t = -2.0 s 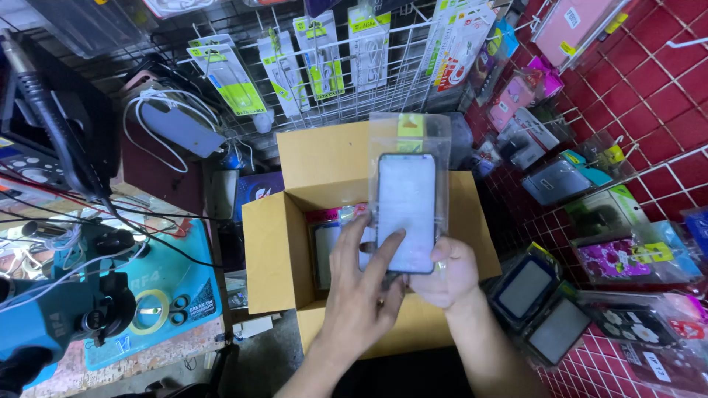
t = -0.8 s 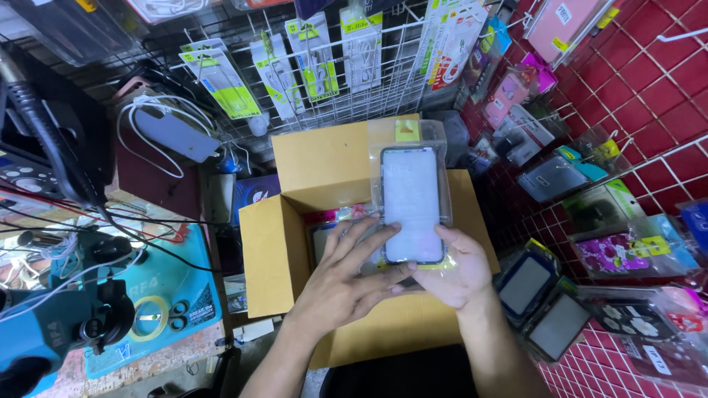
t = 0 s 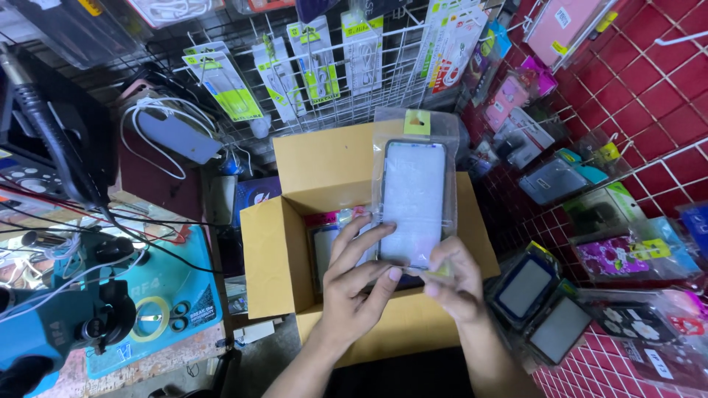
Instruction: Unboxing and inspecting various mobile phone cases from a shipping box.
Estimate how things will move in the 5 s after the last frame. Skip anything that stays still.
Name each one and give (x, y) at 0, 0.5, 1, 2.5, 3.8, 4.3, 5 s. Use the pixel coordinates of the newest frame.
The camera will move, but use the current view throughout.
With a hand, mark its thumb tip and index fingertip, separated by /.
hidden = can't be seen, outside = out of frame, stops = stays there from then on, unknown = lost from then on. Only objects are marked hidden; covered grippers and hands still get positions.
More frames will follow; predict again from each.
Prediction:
dark-rimmed phone case in clear bag with yellow tab: (413, 199) (413, 206) (423, 205) (401, 225) (389, 218) (363, 248) (360, 261)
left hand: (400, 271)/(400, 266) (400, 264)/(395, 265) (405, 267)/(391, 271) (396, 267)/(393, 252) (381, 268)/(372, 222) (358, 272)/(353, 253) (351, 276)/(350, 278)
right hand: (432, 286)/(437, 267) (443, 261)/(442, 262) (444, 266)/(448, 262) (443, 270)/(437, 281) (415, 259)/(427, 260) (420, 249)/(429, 242) (431, 256)/(443, 223)

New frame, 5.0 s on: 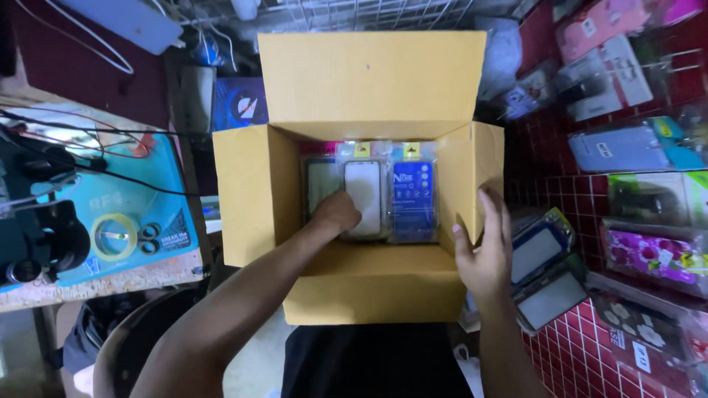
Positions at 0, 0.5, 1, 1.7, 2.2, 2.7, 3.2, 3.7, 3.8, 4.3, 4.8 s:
dark-rimmed phone case in clear bag with yellow tab: (362, 195) (363, 198) (364, 196) (358, 180) stops
orange-rimmed phone case with white insert: (551, 300) (551, 300) (551, 300) (551, 300) (551, 300) (562, 289) (560, 293) (556, 288) (550, 285) (577, 288) (505, 208)
clear plastic case bag with teal header: hidden hidden hidden hidden (596, 299) (569, 285) (567, 289) (563, 283) (556, 280) (582, 275) (501, 191)
left hand: (349, 215)/(348, 215) (348, 217)/(342, 212) (357, 203)/(342, 198) (490, 241)/(463, 241) (547, 289)/(546, 283) (534, 292)/(528, 283) (544, 289)/(531, 277) (551, 281)/(540, 274) (551, 283)/(540, 277) (555, 296)/(555, 284) (442, 288)/(441, 243)
right hand: (456, 227)/(484, 191) (455, 228)/(484, 190) (460, 229)/(492, 193) (569, 276)/(595, 266) (589, 331)/(592, 323) (571, 309)/(574, 304) (571, 307)/(573, 304) (563, 304)/(566, 301) (555, 302)/(552, 294) (587, 310)/(582, 274) (523, 230)/(494, 188)

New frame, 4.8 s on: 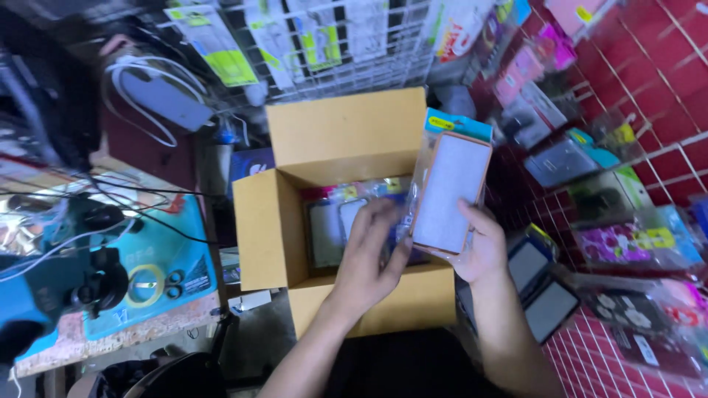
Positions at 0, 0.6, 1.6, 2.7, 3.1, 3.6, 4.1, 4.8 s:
orange-rimmed phone case with white insert: (451, 193) (424, 186) (436, 177) (454, 176) (420, 248) (406, 263) (406, 261) (400, 251)
clear plastic case bag with teal header: (447, 184) (411, 179) (411, 203) (477, 156) (500, 146) (481, 158) (482, 154) (499, 148)
left hand: (408, 242)/(398, 207) (386, 250)/(382, 231) (401, 272)/(408, 265) (455, 234)/(433, 163) (399, 300)/(415, 234) (381, 315)/(404, 254) (379, 311)/(406, 251) (373, 304)/(396, 239)
right hand: (465, 205)/(442, 182) (445, 191)/(413, 178) (456, 182)/(431, 172) (494, 192)/(458, 165) (539, 173)/(523, 128) (520, 171)/(506, 132) (521, 173)/(490, 133) (507, 208)/(492, 141)

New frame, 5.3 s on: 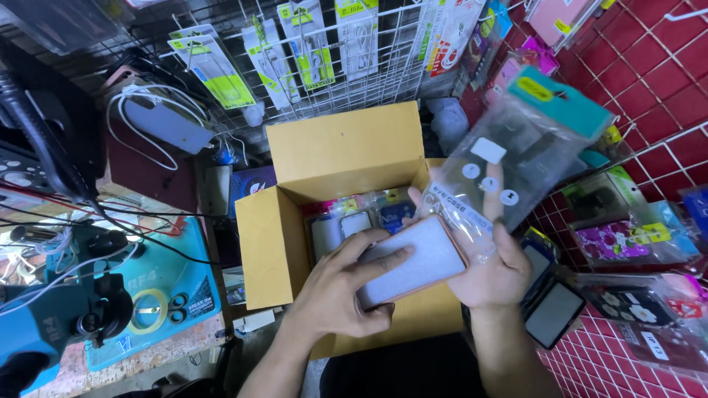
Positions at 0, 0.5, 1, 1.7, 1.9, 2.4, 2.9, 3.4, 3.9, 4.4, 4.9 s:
orange-rimmed phone case with white insert: (408, 262) (405, 264) (418, 252) (424, 265) (423, 266) (430, 264) (425, 254) (408, 244) (407, 246) (400, 246) (409, 246)
clear plastic case bag with teal header: (503, 166) (499, 165) (506, 151) (453, 176) (452, 174) (457, 176) (454, 175) (444, 176) (445, 176) (443, 181) (475, 190)
left hand: (384, 312)/(412, 255) (370, 310)/(409, 256) (394, 307)/(416, 244) (417, 225)/(425, 204) (413, 222)/(420, 202) (428, 244)/(424, 208) (421, 300)/(393, 247) (407, 290)/(378, 237) (407, 290)/(377, 237) (404, 290)/(372, 236) (407, 292)/(384, 237)
right hand: (506, 222)/(486, 162) (508, 222)/(478, 163) (474, 264)/(472, 165) (445, 253)/(438, 201) (445, 255)/(443, 203) (455, 247)/(442, 198) (452, 246)/(424, 192) (461, 252)/(436, 208) (453, 239)/(440, 229) (444, 240)/(434, 233) (468, 250)/(450, 212)

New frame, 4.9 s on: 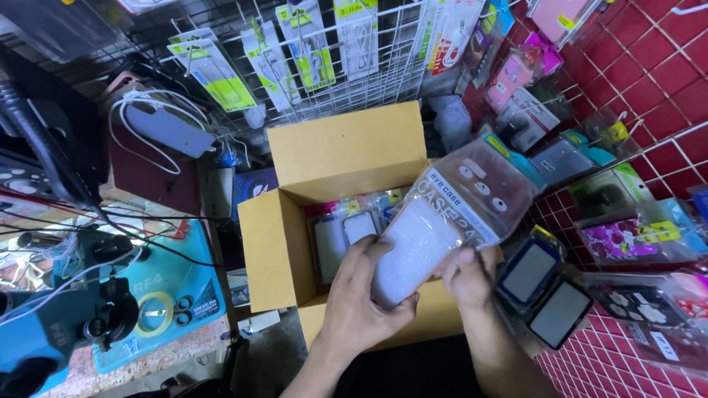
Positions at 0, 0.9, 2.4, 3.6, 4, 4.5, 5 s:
orange-rimmed phone case with white insert: (412, 251) (412, 242) (427, 200) (426, 187) (421, 188) (408, 181) (401, 183)
clear plastic case bag with teal header: (478, 193) (448, 156) (432, 174) (428, 173) (424, 172) (410, 165) (400, 167)
left hand: (410, 297)/(386, 242) (420, 279)/(382, 233) (421, 272)/(405, 224) (412, 282)/(424, 260) (408, 256)/(409, 249) (402, 253)/(403, 243) (396, 237)/(393, 234)
right hand: (471, 254)/(453, 216) (448, 253)/(408, 209) (458, 234)/(397, 188) (452, 212)/(420, 191) (465, 289)/(484, 185) (439, 249)/(442, 251) (429, 228)/(435, 232)

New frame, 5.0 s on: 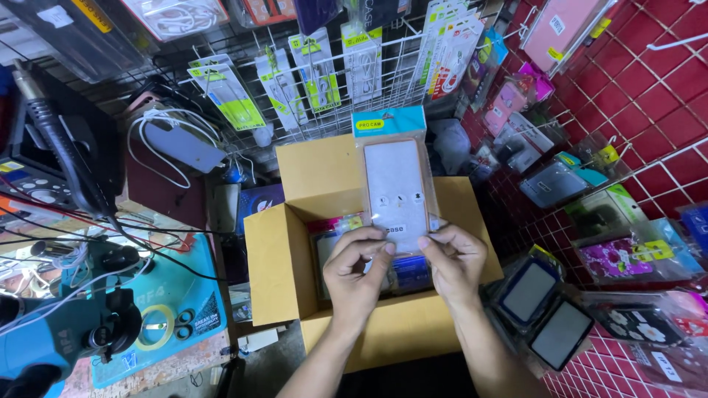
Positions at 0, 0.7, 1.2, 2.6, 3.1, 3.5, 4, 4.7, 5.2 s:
orange-rimmed phone case with white insert: (396, 197) (394, 199) (383, 207) (399, 203) (402, 203) (391, 206) (383, 205) (362, 261) (391, 259)
clear plastic case bag with teal header: (395, 182) (395, 184) (384, 190) (400, 187) (402, 188) (391, 191) (383, 191) (361, 252) (390, 253)
left hand: (391, 248)/(389, 245) (379, 239)/(379, 224) (386, 248)/(384, 238) (383, 250)/(370, 261) (386, 252)/(377, 248) (385, 251)/(384, 236) (380, 238)/(354, 205) (353, 269)/(349, 259) (383, 267)/(380, 257)
right hand: (424, 241)/(430, 245) (408, 238)/(435, 190) (406, 244)/(402, 240) (414, 250)/(410, 243) (417, 250)/(412, 242) (412, 250)/(404, 230) (398, 252)/(398, 240) (425, 257)/(431, 245) (436, 253)/(446, 232)

